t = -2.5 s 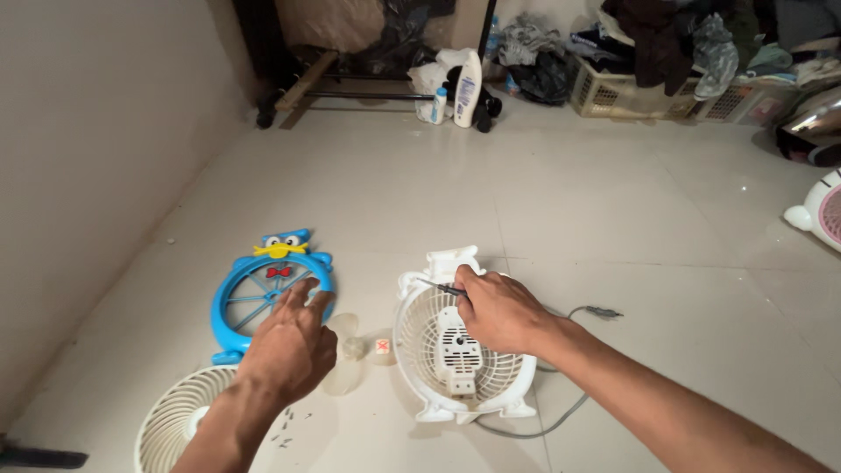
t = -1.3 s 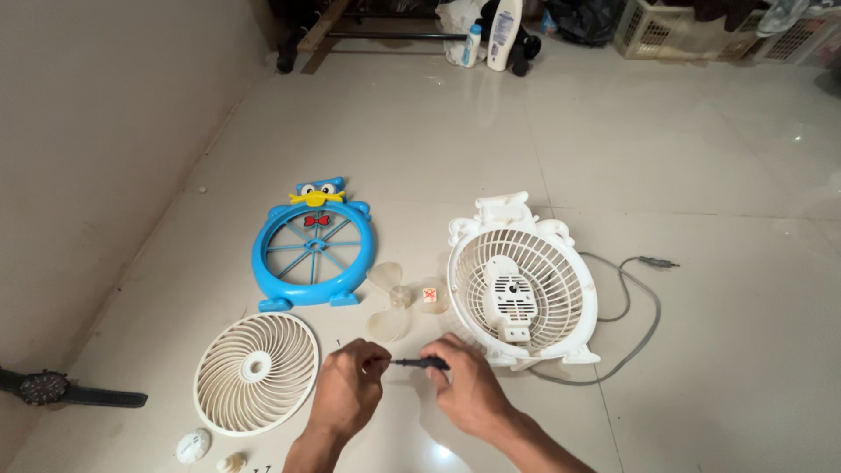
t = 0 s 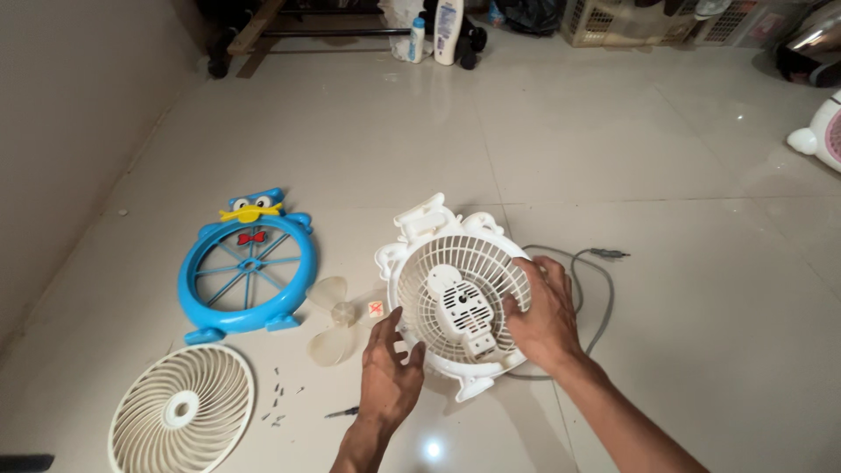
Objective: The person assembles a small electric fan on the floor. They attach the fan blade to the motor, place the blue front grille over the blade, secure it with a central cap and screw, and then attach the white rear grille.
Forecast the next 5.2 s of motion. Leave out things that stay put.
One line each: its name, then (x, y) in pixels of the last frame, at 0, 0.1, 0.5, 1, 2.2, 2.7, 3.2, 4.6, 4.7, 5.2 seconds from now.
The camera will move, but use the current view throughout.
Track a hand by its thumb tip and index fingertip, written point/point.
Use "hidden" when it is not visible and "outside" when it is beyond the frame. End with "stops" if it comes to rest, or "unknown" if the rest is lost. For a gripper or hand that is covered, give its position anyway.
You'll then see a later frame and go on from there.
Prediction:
white fan housing with motor: (459, 298) (464, 295) (481, 283) (487, 276) (478, 283) stops
translucent fan blade: (343, 314) (343, 314) (343, 314) (343, 314) (343, 314) (325, 318) (320, 311) (489, 240) (487, 248) (474, 272)
left hand: (420, 345)/(398, 307) (418, 336)/(398, 299) (415, 307)/(408, 269) (429, 287)/(420, 254) (278, 341)/(267, 318) (282, 354)/(282, 332) (267, 348)/(271, 327) (469, 280)/(453, 240) (470, 286)/(454, 248) (457, 311)/(447, 277)
right hand: (511, 300)/(521, 260) (523, 301)/(533, 265) (555, 293)/(553, 274) (554, 286)/(561, 264) (348, 304)/(343, 287) (361, 306)/(358, 293) (359, 303)/(357, 293) (543, 251)/(540, 247) (543, 258)/(538, 253) (528, 280)/(525, 275)

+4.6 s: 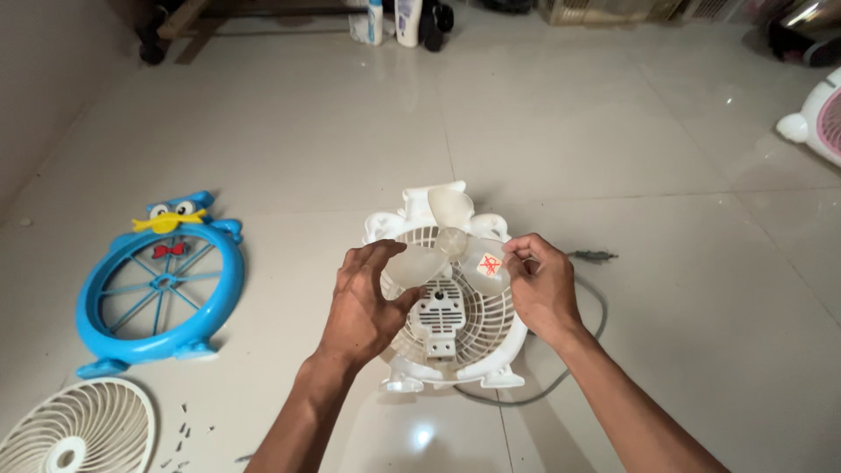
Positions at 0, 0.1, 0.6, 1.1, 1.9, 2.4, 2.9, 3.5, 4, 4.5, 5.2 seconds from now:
translucent fan blade: (451, 243) (449, 252) (436, 278) (437, 284) (438, 284) (436, 279) (438, 283) stops
left hand: (421, 294)/(403, 247) (423, 301)/(405, 256) (411, 328)/(400, 288) (411, 339)/(400, 305) (407, 339)/(402, 303) (428, 285)/(415, 282) (435, 281)/(413, 275) (435, 283)/(425, 291) (436, 287)/(421, 299) (432, 290)/(420, 303) (433, 290)/(415, 296)
right hand: (508, 257)/(505, 252) (509, 264)/(503, 258) (492, 289)/(490, 283) (497, 296)/(492, 290) (485, 284)/(486, 275) (440, 282)/(451, 284) (444, 286)/(459, 298) (447, 284)/(451, 295) (447, 286)/(451, 294) (444, 289)/(456, 304) (445, 293)/(457, 306)

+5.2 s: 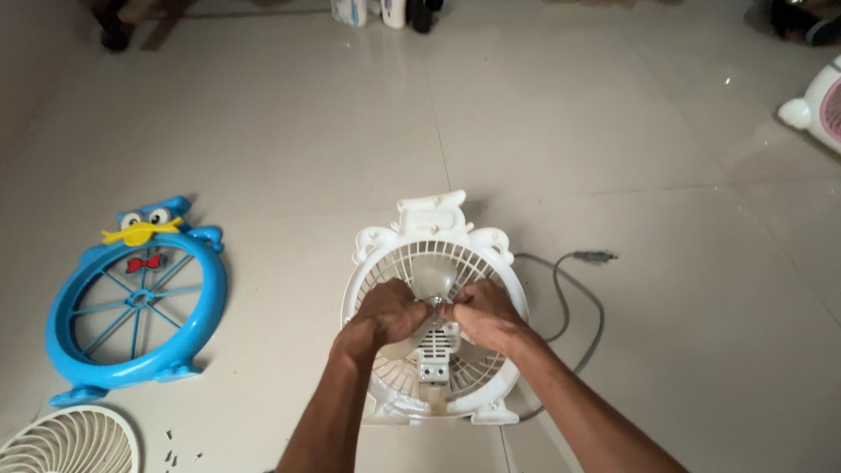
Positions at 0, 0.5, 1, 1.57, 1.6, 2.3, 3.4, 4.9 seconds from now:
translucent fan blade: (435, 302) (433, 296) (432, 307) (432, 304) (434, 303) (439, 305) (437, 326) (437, 326)
blue cartoon front grille: (139, 298) (139, 298) (139, 298) (139, 298) (139, 298) (139, 298) (139, 298) (155, 291)
left hand: (427, 307)/(408, 311) (430, 301)/(416, 307) (433, 308)/(424, 310) (426, 311)/(408, 318) (426, 312)/(407, 320) (437, 308)/(408, 306) (180, 356)/(174, 297) (68, 370)/(45, 339)
right hand: (441, 310)/(453, 323) (440, 302)/(454, 314) (432, 315)/(452, 327) (437, 312)/(451, 305) (437, 312)/(450, 305) (439, 312)/(450, 306) (360, 300)/(358, 275) (172, 326)/(180, 299)

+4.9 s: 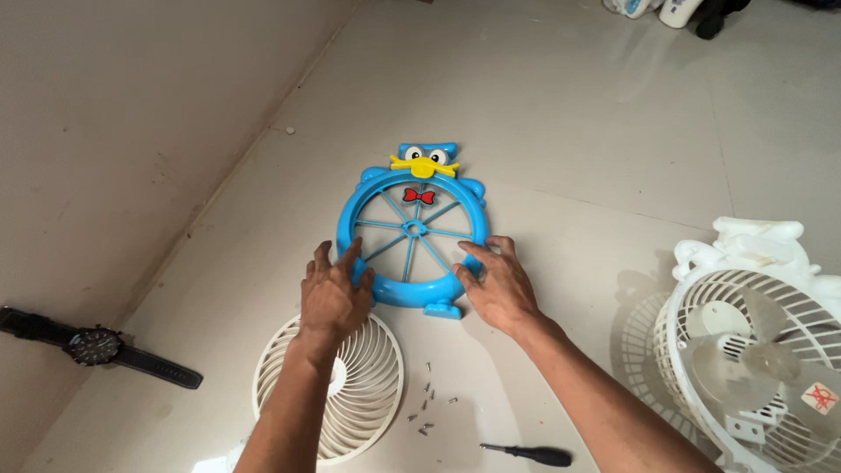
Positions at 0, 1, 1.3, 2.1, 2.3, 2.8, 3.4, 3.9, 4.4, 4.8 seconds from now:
blue cartoon front grille: (414, 229) (414, 228) (416, 221) (593, 127) (755, 107) outside (765, 310) (729, 345) (721, 356) (718, 355)
left hand: (368, 274)/(356, 240) (365, 267)/(355, 244) (366, 266)/(357, 241) (556, 223)/(525, 150) (772, 235)/(734, 114) outside (788, 404)/(711, 318) (741, 425)/(673, 345) (736, 433)/(667, 354) (741, 433)/(672, 356)
right hand: (458, 271)/(463, 247) (462, 274)/(469, 255) (468, 274)/(475, 254) (774, 270)/(776, 220) outside outside outside outside outside outside

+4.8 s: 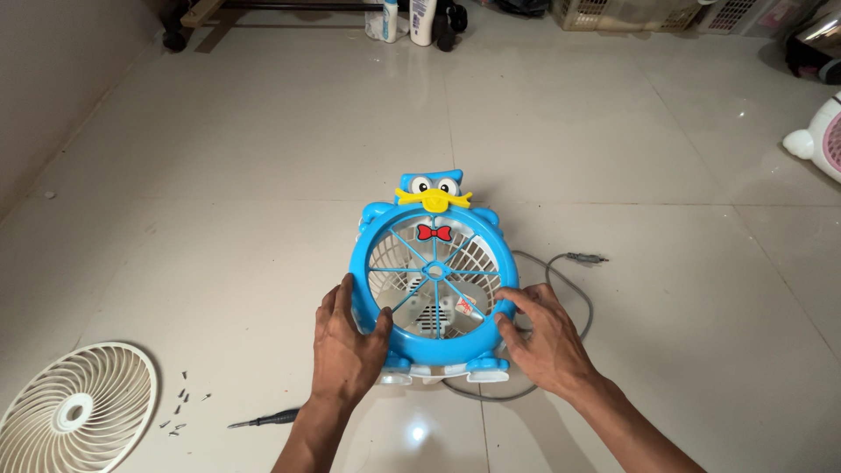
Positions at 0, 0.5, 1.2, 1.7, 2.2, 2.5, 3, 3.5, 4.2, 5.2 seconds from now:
white fan housing with motor: (435, 301) (435, 301) (435, 301) (435, 301) (432, 294) (433, 294) (374, 301) (378, 304) (385, 306) (385, 306)
blue cartoon front grille: (434, 271) (433, 271) (426, 275) (431, 277) (432, 277) (433, 278) (373, 283) (378, 285) stops
left hand: (387, 313)/(343, 276) (387, 316)/(344, 276) (384, 321)/(336, 283) (398, 323)/(342, 286) (372, 294)/(339, 285) (364, 289)/(346, 277) (297, 296)/(281, 288) (303, 299)/(282, 282) (298, 290)/(267, 274) outside
right hand: (500, 320)/(497, 298) (503, 321)/(498, 296) (496, 324)/(491, 296) (488, 318)/(522, 281) (494, 305)/(519, 280) (497, 298)/(515, 263) (438, 304)/(453, 268) (443, 298)/(459, 261) (453, 281)/(476, 250) outside

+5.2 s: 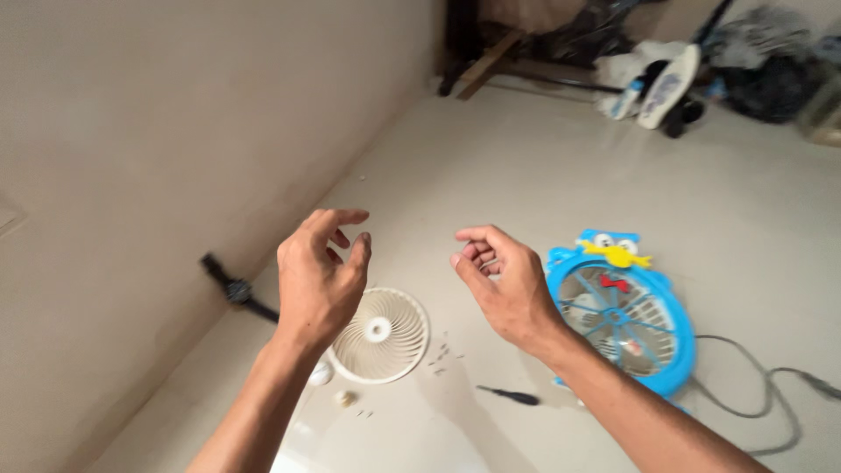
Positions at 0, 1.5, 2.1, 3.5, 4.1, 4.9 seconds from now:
small cream plastic knob: (346, 398) (324, 374) (379, 329) (663, 302) (647, 310) (649, 311)
left hand: (365, 239)/(362, 215) (300, 387)/(306, 381) (352, 336)/(357, 331) (606, 318)/(610, 294) (601, 318)/(606, 296) (592, 322)/(596, 296)
right hand: (454, 261)/(458, 239) (327, 388)/(330, 377) (385, 340)/(384, 326) (660, 312)/(659, 301) (647, 319)/(647, 307) (648, 321)/(648, 298)

